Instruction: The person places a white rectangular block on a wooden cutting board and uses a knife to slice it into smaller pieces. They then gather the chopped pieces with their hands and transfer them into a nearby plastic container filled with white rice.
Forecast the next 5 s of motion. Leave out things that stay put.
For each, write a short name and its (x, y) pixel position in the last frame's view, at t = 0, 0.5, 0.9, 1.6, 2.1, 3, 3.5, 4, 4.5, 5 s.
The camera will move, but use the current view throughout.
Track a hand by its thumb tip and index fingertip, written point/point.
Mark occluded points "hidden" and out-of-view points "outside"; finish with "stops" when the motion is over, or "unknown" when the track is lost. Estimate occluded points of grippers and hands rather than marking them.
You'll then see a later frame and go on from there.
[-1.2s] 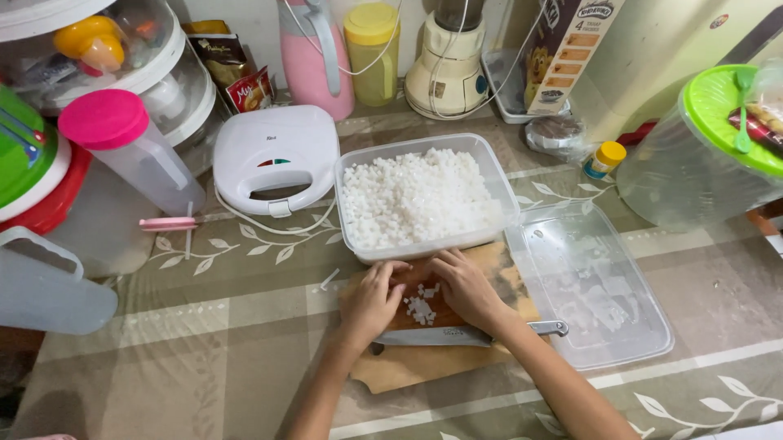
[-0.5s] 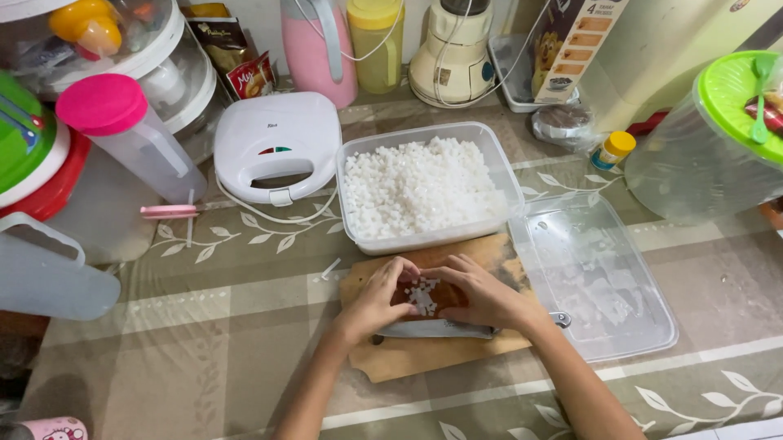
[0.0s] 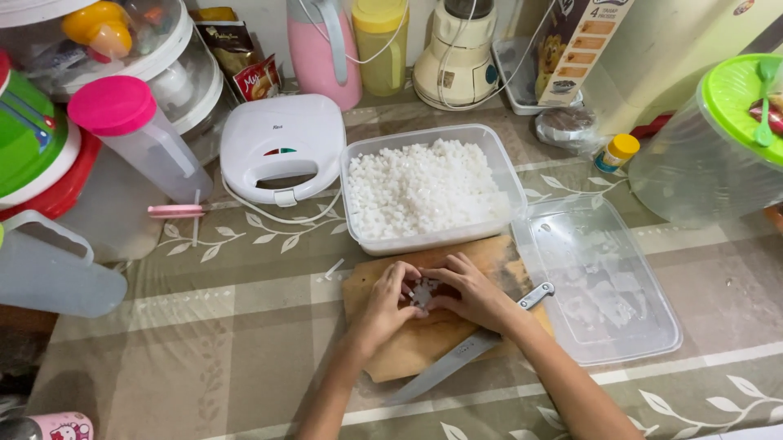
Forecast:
chopped white pieces: (420, 295) (422, 293) (427, 292) (425, 282) (417, 200) (423, 304) (429, 302) (428, 302) (421, 205) (431, 318)
left hand: (422, 314)/(415, 278) (423, 315)/(413, 277) (422, 306)/(415, 285) (433, 303)/(423, 275) (400, 207)/(415, 189) (415, 320)/(404, 283) (418, 311)/(417, 289) (429, 314)/(421, 293) (425, 220)/(422, 188) (391, 257)/(384, 238)
right hand: (426, 307)/(422, 276) (435, 303)/(424, 272) (435, 304)/(434, 280) (428, 291)/(428, 274) (435, 204)/(425, 187) (442, 296)/(422, 293) (444, 309)/(436, 293) (428, 317)/(426, 293) (436, 206)/(426, 188) (412, 291)/(397, 290)

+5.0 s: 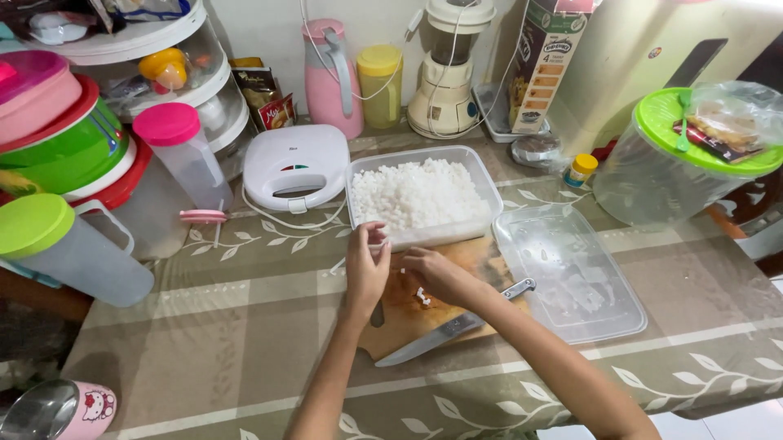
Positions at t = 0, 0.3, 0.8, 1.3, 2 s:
chopped white pieces: (422, 295) hidden hidden hidden (420, 203)
left hand: (388, 242)/(382, 225) (377, 266)/(373, 252) (372, 274)/(367, 258) stops
right hand: (405, 271)/(393, 270) (419, 299)/(403, 292) (430, 306)/(429, 306) (430, 304)/(424, 304) (426, 201)/(411, 198)

